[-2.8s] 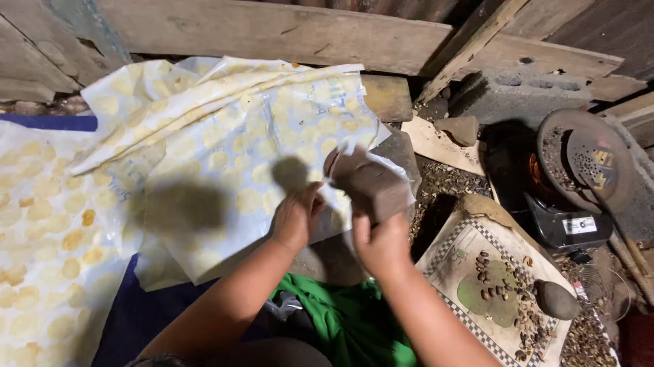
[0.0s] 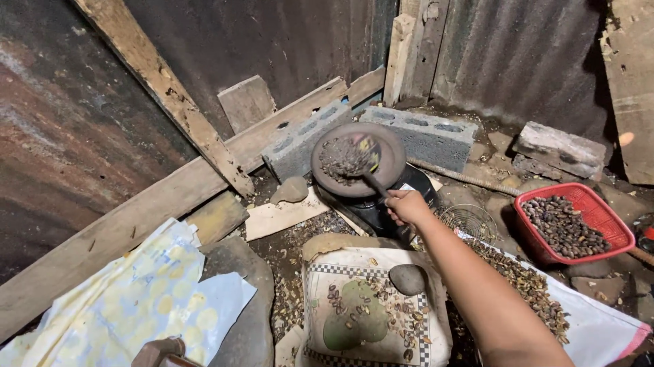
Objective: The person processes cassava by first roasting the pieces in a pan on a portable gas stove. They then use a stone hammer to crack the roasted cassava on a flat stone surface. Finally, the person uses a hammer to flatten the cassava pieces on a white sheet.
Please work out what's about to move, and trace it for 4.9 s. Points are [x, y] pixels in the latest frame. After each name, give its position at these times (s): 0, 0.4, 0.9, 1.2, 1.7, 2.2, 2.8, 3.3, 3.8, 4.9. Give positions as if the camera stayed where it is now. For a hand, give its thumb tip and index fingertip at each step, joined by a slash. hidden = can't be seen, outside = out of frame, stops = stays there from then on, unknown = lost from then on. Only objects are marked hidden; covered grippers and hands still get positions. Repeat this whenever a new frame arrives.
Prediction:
perforated metal spatula: [372, 177] [382, 157] [373, 163] [382, 163] [376, 173] stops
round grey pounding stone: [408, 278] [408, 278] [408, 278] [408, 278] [408, 278] [408, 278] [399, 282] [382, 304] [386, 287] [367, 295]
right hand: [388, 201]/[390, 193] [412, 198]/[409, 179] [415, 205]/[408, 185] [413, 197]/[406, 183] [383, 234]/[376, 231] [394, 314]/[391, 306] [390, 288]/[394, 266] [381, 314]/[380, 291] [386, 297]/[387, 274] [368, 305]/[364, 284]

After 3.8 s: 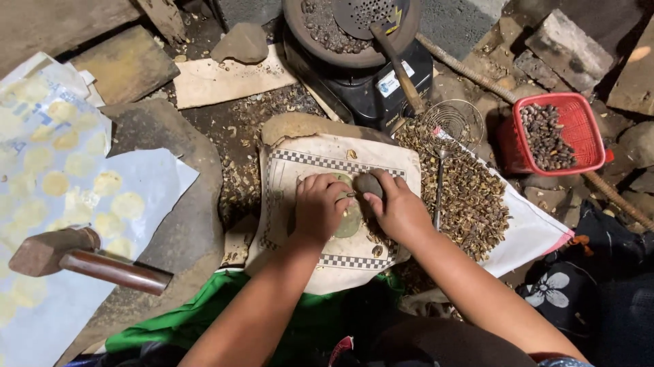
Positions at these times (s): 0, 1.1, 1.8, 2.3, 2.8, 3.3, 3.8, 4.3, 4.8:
round grey pounding stone: [369, 187] [347, 194] [354, 200] [352, 182] [356, 183] [347, 181] [342, 187] [351, 188] [343, 189]
left hand: [348, 200]/[345, 188] [332, 201]/[333, 188] [337, 195]/[335, 192] [329, 197]/[329, 186] [342, 198]/[335, 188] [326, 196]/[324, 193] [331, 195]/[332, 187] [333, 196]/[333, 187] [322, 198]/[323, 184]
right hand: [368, 198]/[372, 172] [348, 206]/[346, 182] [358, 214]/[354, 189] [355, 194]/[358, 171] [359, 198]/[359, 171] [349, 196]/[351, 176] [348, 203]/[347, 179] [354, 201]/[354, 180] [346, 203]/[345, 180]

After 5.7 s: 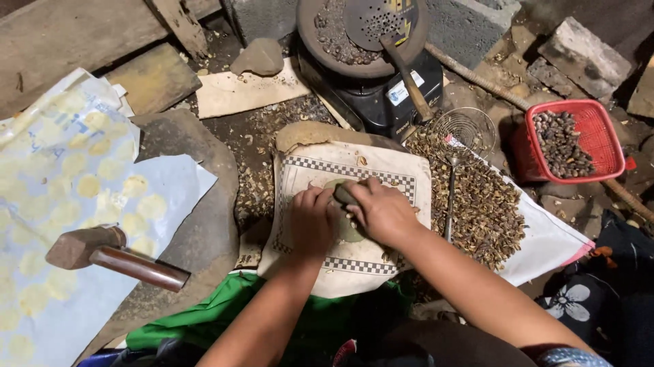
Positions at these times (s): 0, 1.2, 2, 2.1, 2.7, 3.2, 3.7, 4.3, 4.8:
left hand: [334, 206]/[335, 192] [332, 203]/[334, 194] [345, 202]/[333, 192] [336, 207]/[325, 193] [342, 199]/[336, 194] [329, 206]/[328, 199] [341, 200]/[335, 197] [323, 194]/[325, 189] [327, 202]/[324, 192]
right hand: [351, 205]/[348, 183] [360, 199]/[363, 176] [359, 203]/[360, 175] [349, 209]/[346, 185] [361, 215]/[360, 195] [354, 197]/[360, 178] [359, 215]/[354, 192] [355, 198]/[359, 178] [345, 205]/[343, 184]

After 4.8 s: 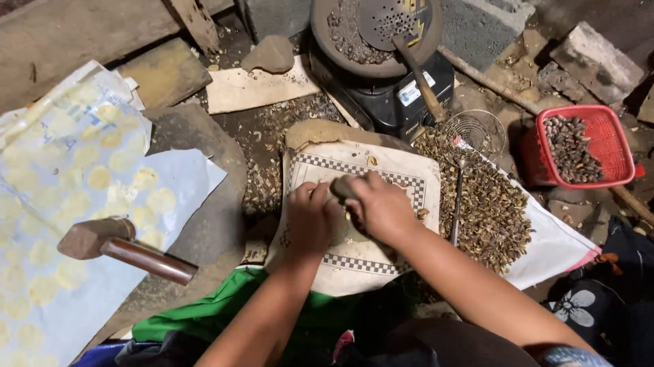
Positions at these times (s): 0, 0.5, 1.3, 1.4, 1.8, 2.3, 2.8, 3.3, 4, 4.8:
round grey pounding stone: [344, 189] [348, 186] [354, 183] [349, 178] [357, 195] [355, 187] [343, 181] [346, 177] [396, 176] [399, 177]
left hand: [335, 201]/[332, 192] [329, 198]/[331, 194] [328, 201]/[332, 196] [327, 199]/[331, 197] [341, 199]/[336, 194] [323, 203]/[326, 198] [328, 194]/[326, 178] [336, 210]/[325, 182] [440, 333]/[456, 298] [331, 263]/[327, 250]
right hand: [353, 205]/[352, 183] [354, 199]/[352, 181] [355, 190]/[361, 174] [352, 190]/[357, 175] [366, 211]/[359, 191] [357, 198]/[360, 176] [345, 197]/[347, 175] [349, 192]/[352, 174] [399, 195]/[395, 190] [400, 213]/[398, 212]

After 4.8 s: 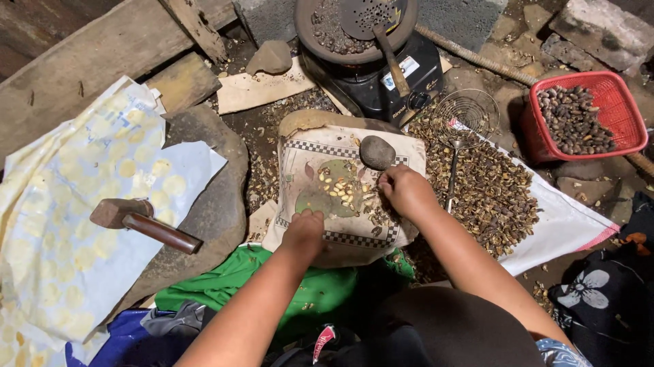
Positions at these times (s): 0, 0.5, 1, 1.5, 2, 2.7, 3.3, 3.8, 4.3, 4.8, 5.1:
left hand: [323, 240]/[319, 228] [319, 229]/[318, 223] [317, 230]/[318, 221] [322, 241]/[318, 224] [324, 245]/[317, 223] [322, 198]/[333, 213] [342, 217]/[342, 210] [346, 222]/[342, 216] [351, 228]/[345, 220] [313, 212]/[319, 215] [307, 210]/[312, 218]
right hand: [383, 188]/[382, 188] [368, 207]/[367, 201] [377, 188]/[377, 193] [366, 182]/[356, 183] [354, 193]/[353, 195] [329, 225]/[323, 220] [345, 212]/[347, 221] [350, 211]/[353, 224] [350, 218]/[349, 228] [369, 199]/[372, 200] [341, 189]/[344, 190]

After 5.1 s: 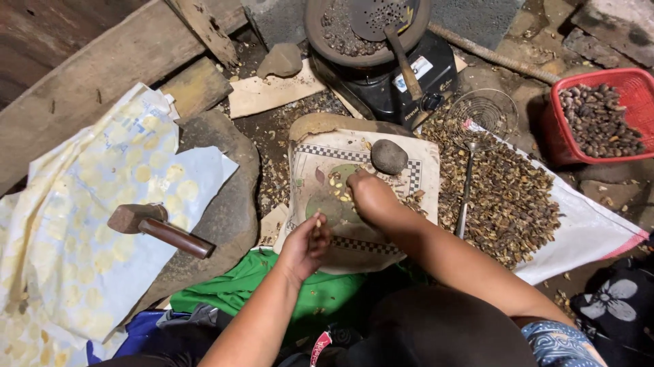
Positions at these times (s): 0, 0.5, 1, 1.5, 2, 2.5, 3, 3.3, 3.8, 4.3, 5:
handful of pale shelled kernels: [339, 190] [339, 190] [339, 190] [339, 190] [323, 183] [327, 192] [330, 203] [340, 202] [347, 212] [336, 207] [316, 199]
left hand: [316, 213]/[321, 221] [317, 212]/[318, 222] [324, 211]/[333, 207] [323, 191]/[326, 188] [330, 188]/[330, 182] [319, 203]/[322, 205] [336, 208]/[341, 202] [346, 207]/[347, 203] [344, 202]/[350, 204] [331, 190]/[335, 201] [310, 186]/[318, 183]
right hand: [351, 192]/[355, 192] [381, 181]/[378, 184] [365, 205]/[364, 204] [354, 209]/[355, 203] [343, 196]/[343, 190] [341, 183]/[342, 182] [356, 193]/[359, 188] [379, 204]/[381, 204] [376, 204]/[379, 203] [389, 215]/[393, 218] [366, 209]/[367, 211]

